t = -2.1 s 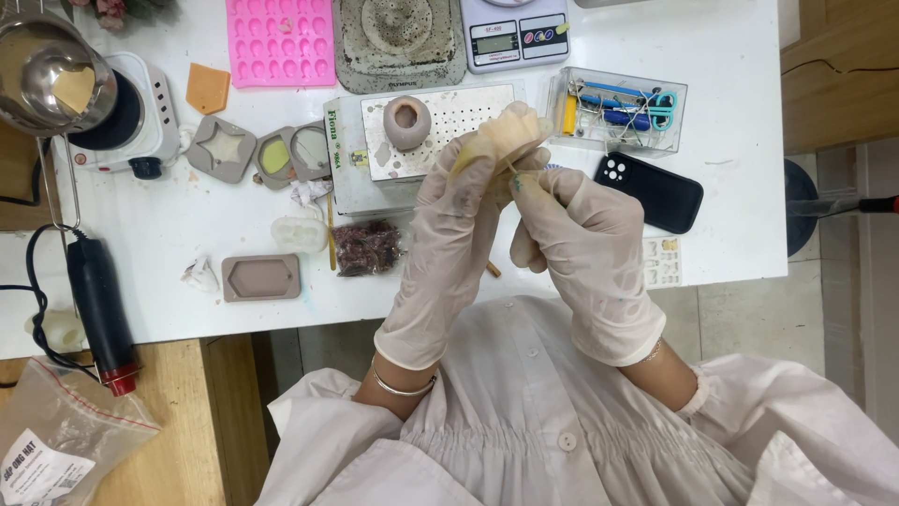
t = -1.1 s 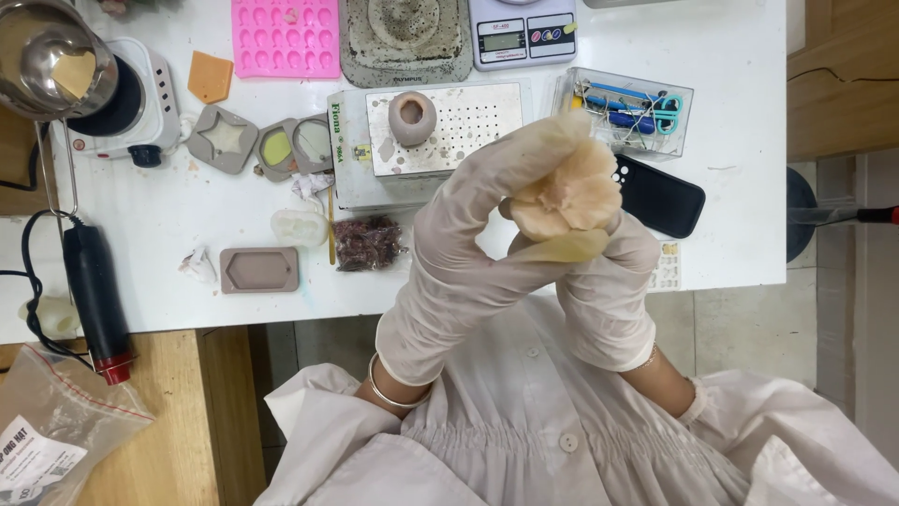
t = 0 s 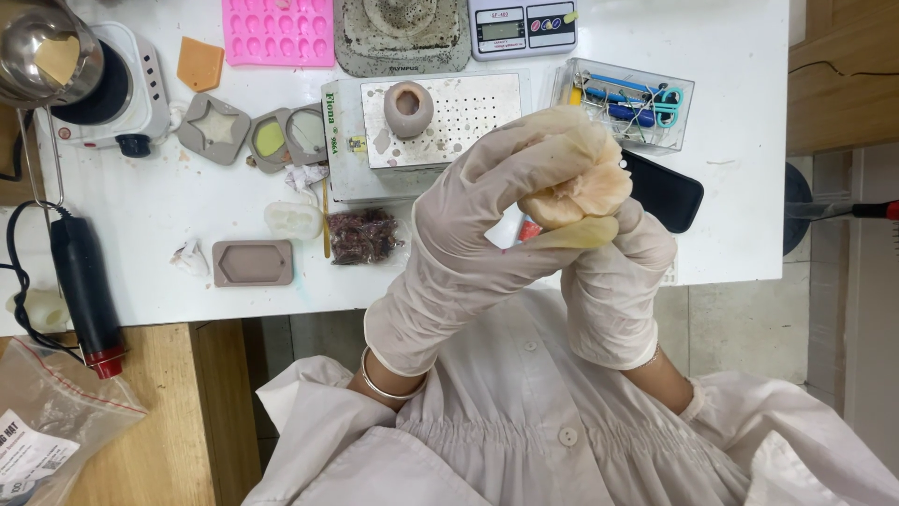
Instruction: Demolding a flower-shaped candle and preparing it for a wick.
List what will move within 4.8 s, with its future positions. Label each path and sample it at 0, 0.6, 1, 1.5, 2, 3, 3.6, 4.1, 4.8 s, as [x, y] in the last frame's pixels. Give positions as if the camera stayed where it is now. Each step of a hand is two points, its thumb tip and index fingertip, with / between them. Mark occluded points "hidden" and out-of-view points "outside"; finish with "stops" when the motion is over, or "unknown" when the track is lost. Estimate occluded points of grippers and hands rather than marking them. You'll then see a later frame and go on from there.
peach flower-shaped candle: [577, 186] [570, 181] [579, 193] [579, 197] [581, 197] [591, 234] [598, 240] [602, 242] [590, 224]
left hand: [605, 238]/[580, 158] [601, 237]/[558, 133] [608, 245]/[563, 161] [612, 246]/[572, 161] [613, 248]/[573, 168] [593, 290]/[566, 181] [595, 307]/[572, 186] [598, 305]/[572, 190] [591, 280]/[572, 176]
right hand: [584, 223]/[579, 197] [578, 207]/[562, 170] [595, 201]/[577, 167] [593, 219]/[581, 154] [598, 214]/[583, 165] [556, 218]/[570, 183] [562, 222]/[605, 173] [586, 226]/[607, 175] [575, 208]/[587, 174]

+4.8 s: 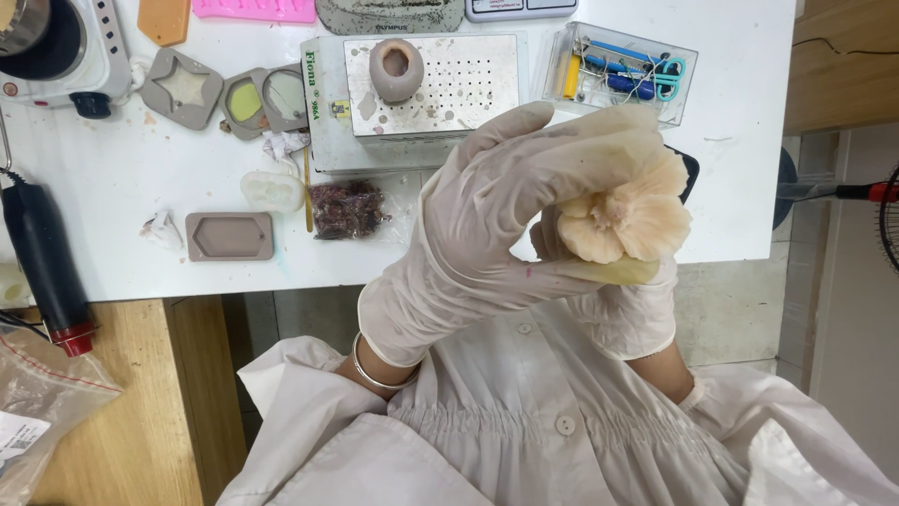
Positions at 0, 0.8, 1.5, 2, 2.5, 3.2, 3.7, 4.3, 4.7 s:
peach flower-shaped candle: [625, 211] [607, 201] [595, 194] [574, 182] [578, 175] [558, 168] [588, 174] [569, 176] [568, 181]
thin white candle wick: hidden hidden [564, 186] [544, 167] [562, 183] hidden hidden [576, 189] [581, 201]
left hand: [618, 271]/[612, 155] [618, 261]/[601, 146] [623, 260]/[585, 111] [594, 226]/[562, 78] [559, 219]/[513, 115] [581, 223]/[582, 189] [560, 205]/[557, 156] [581, 227]/[549, 114] [578, 230]/[556, 130]
right hand: [585, 184]/[600, 148] [602, 189]/[599, 162] [596, 192]/[586, 167] [658, 172]/[614, 143] [606, 193]/[633, 153] [590, 189]/[606, 153] [616, 198]/[621, 154] [605, 177]/[609, 140] [593, 179]/[587, 151]

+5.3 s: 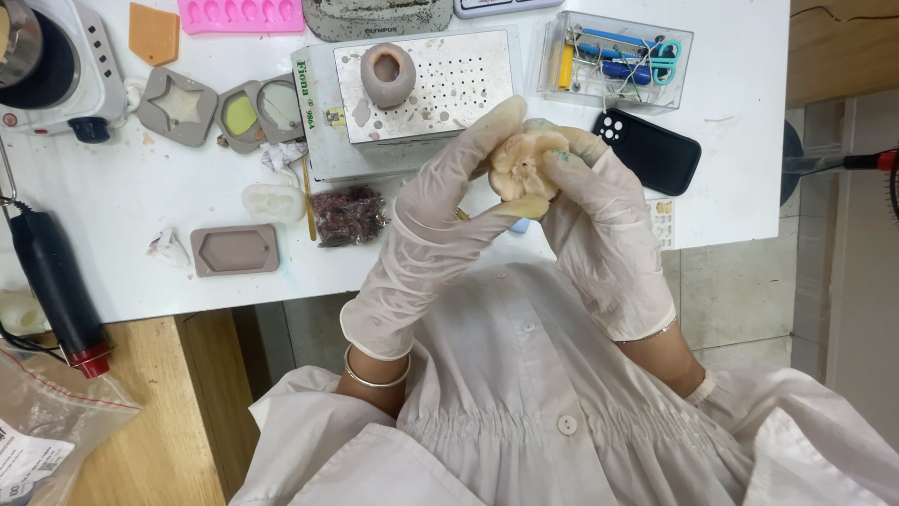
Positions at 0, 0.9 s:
peach flower-shaped candle: [528, 167] [442, 119]
thin white candle wick: [534, 179] [400, 108]
left hand: [542, 212]/[510, 108] [401, 119]/[425, 97]
right hand: [563, 155]/[542, 131] [617, 160]/[607, 135]

